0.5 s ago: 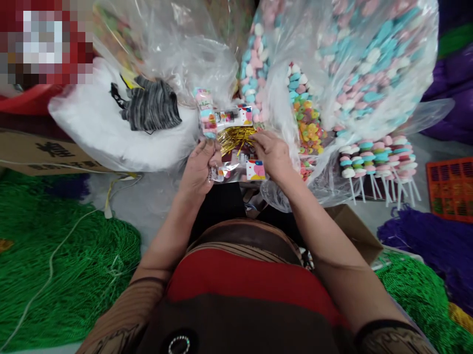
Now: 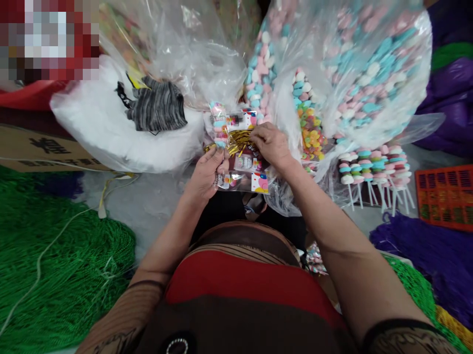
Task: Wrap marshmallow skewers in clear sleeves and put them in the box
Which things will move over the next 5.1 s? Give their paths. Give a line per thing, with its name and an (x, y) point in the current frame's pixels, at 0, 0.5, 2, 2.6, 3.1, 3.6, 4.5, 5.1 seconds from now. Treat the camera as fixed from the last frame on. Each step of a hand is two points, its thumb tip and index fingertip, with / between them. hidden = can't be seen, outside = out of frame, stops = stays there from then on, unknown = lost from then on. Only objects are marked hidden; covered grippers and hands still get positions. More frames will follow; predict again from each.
marshmallow skewer in clear sleeve: (220, 128) (246, 130) (269, 150) (260, 138) (273, 139) (263, 199) (280, 173) (397, 240)
clear sleeve with colorful print: (245, 182) (242, 184) (258, 215) (271, 191) (257, 191) hidden hidden (278, 217)
gold twist tie: (248, 139) (282, 108) (256, 170) hidden hidden hidden hidden hidden
left hand: (225, 142)/(226, 157) (246, 155)/(240, 162) (261, 160)/(251, 182) (259, 143)/(254, 168) (269, 159)/(256, 174) unknown
right hand: (250, 135)/(246, 138) (246, 153)/(238, 147) (256, 170)/(254, 165) (259, 156)/(257, 166) (264, 158)/(265, 166) (281, 171)/(275, 173) (287, 173)/(281, 176) (419, 241)/(412, 241)

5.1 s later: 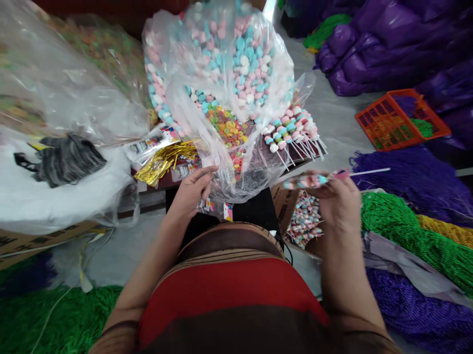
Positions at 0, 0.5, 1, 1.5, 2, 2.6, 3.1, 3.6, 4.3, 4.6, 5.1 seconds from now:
clear sleeve with colorful print: (217, 208) (223, 206) (231, 191) (229, 183) (216, 171) (213, 168) (210, 179) (212, 182) (213, 181) (220, 177) (230, 166)
pastel marshmallow skewer: (270, 140) (270, 140) (270, 140) (270, 140) (270, 140) (277, 148) (260, 172) (253, 177) (250, 177) (254, 171) (231, 180)
white marshmallow: hidden hidden hidden hidden hidden (266, 138) (241, 170) (234, 177) (231, 173) (235, 167) (215, 174)
left hand: (215, 174)/(218, 170) (210, 164)/(214, 163) (228, 199)/(222, 198) (225, 186)/(219, 194) (200, 167)/(200, 180) (195, 168)/(198, 177) (188, 177)/(195, 187) (194, 180)/(201, 189) (191, 177)/(197, 187) (215, 182)/(214, 170) (224, 177)/(226, 164)
right hand: (323, 176)/(323, 178) (269, 188)/(258, 185) (235, 185)/(242, 190) (233, 177)/(238, 186) (277, 155)/(277, 155) (291, 160)/(289, 159) (276, 174)/(276, 172) (273, 178)/(272, 177) (273, 182)/(269, 181) (274, 178)/(273, 178) (254, 188)/(249, 189)

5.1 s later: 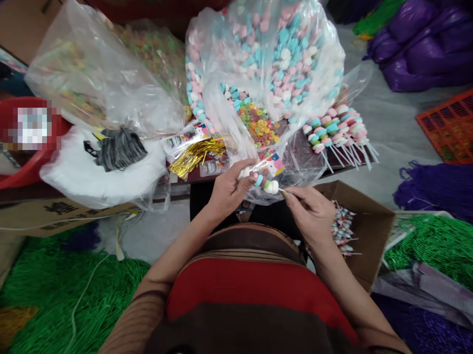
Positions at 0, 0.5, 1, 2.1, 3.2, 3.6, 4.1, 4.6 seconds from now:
clear sleeve with colorful print: (262, 166) (257, 168) (251, 183) (248, 185) (253, 185) (248, 176) (243, 175) (240, 171)
pastel marshmallow skewer: (259, 181) (247, 182) (242, 185) (273, 147) (280, 155) (279, 154) (295, 157) (285, 153)
white marshmallow: (245, 173) (237, 172) hidden (268, 128) (281, 135) (276, 134) (293, 136) (282, 134)
left hand: (256, 178)/(257, 164) (246, 166)/(245, 170) (238, 151)/(237, 169) (223, 156)/(227, 152) (245, 176)/(238, 185) (228, 159)/(224, 175) (224, 155)/(220, 173) (220, 156)/(219, 174)
right hand: (285, 192)/(278, 192) (268, 198)/(258, 194) (258, 201)/(249, 195) (275, 172)/(269, 170) (266, 176)/(266, 179) (272, 172)/(271, 184) (283, 179)/(276, 185) (279, 177)/(273, 182)

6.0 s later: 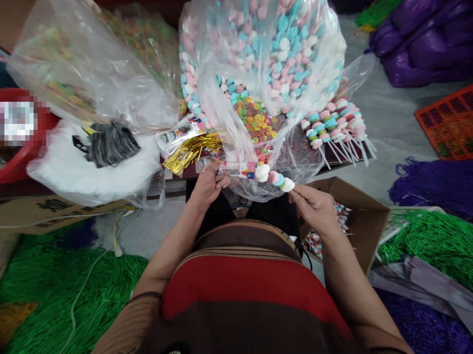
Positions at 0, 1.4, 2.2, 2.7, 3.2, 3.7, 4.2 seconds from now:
clear sleeve with colorful print: (238, 171) (237, 167) (241, 167) (240, 179) (269, 188) (257, 185) (241, 201)
pastel marshmallow skewer: (277, 179) (293, 143) (286, 179) (265, 189) (261, 191) (260, 188) (258, 187)
white marshmallow: (261, 173) (291, 118) (269, 169) (252, 176) (251, 177) (249, 176) (243, 175)
left hand: (220, 152)/(216, 172) (218, 152)/(216, 173) (225, 158)/(221, 171) (229, 162)/(243, 161) (251, 183)/(260, 170) (260, 184)/(261, 174) (233, 167)/(243, 154)
right hand: (289, 191)/(282, 193) (286, 175)/(272, 171) (301, 196)/(294, 197) (275, 207)/(265, 210) (269, 211)/(259, 215) (267, 210)/(260, 213) (266, 205)/(258, 210)

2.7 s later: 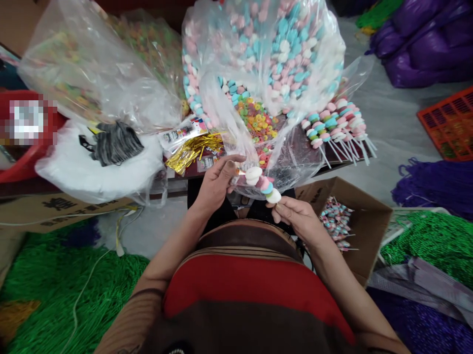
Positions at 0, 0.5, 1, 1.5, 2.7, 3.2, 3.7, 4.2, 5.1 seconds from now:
clear sleeve with colorful print: (241, 177) (269, 185) (257, 183) (242, 198) (247, 199) (262, 206) (260, 205) (248, 200) (251, 192)
pastel marshmallow skewer: (265, 187) (262, 189) (260, 186) (258, 185) (281, 171) (275, 138) (266, 129) (262, 173) (258, 171)
white marshmallow: (253, 174) (251, 175) (250, 174) (244, 173) (241, 153) (261, 164) (256, 160) (243, 150) (252, 156)
left hand: (230, 160)/(243, 160) (251, 180)/(260, 168) (261, 182)/(261, 172) (234, 165)/(244, 153) (243, 144)/(241, 148) (263, 157)/(261, 152) (259, 157)/(263, 159) (238, 136)/(253, 150) (252, 149)/(258, 158)
right hand: (275, 205)/(265, 208) (269, 209)/(260, 213) (267, 207)/(261, 211) (267, 203)/(259, 208) (287, 189)/(279, 196) (262, 165)/(257, 156) (266, 151)/(258, 159) (273, 192)/(263, 200) (265, 191)/(256, 199)

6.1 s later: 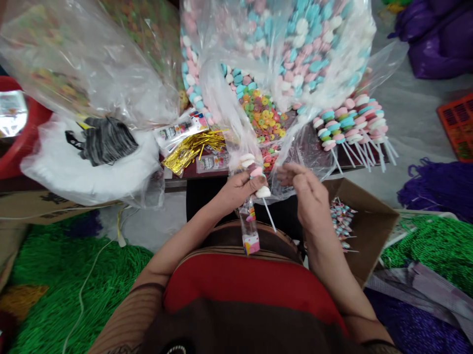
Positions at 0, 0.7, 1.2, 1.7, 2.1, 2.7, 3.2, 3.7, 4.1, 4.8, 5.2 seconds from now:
clear sleeve with colorful print: (249, 229) (251, 240) (254, 246) (255, 245) (254, 245) (252, 244) (236, 191) (228, 182) (237, 186) (253, 177) (253, 184)
pastel marshmallow skewer: (258, 177) (273, 201) (284, 197) (278, 190) (274, 187) (267, 187) (276, 192) (276, 212) (264, 203) (278, 197) (280, 200)
white marshmallow: (247, 157) (278, 182) (290, 178) (282, 176) (279, 173) (268, 168) (274, 173) (273, 193) (259, 196) (273, 191) (276, 196)
left hand: (268, 175)/(265, 188) (284, 207)/(278, 203) (283, 214)/(266, 225) (281, 206)/(270, 218) (279, 199)/(269, 213) (276, 198)/(261, 207) (205, 145)/(217, 167) (197, 138)/(209, 161) (202, 146)/(220, 166) (241, 162)/(228, 172) (247, 166)/(238, 177)
right hand: (291, 174)/(278, 168) (262, 177)/(257, 174) (301, 159)/(276, 174) (286, 153)/(276, 169) (283, 147)/(273, 167) (274, 166)/(259, 162) (275, 169)/(268, 168) (270, 193)/(259, 187) (248, 203)/(246, 188) (259, 195)/(259, 183) (262, 195)/(259, 190)

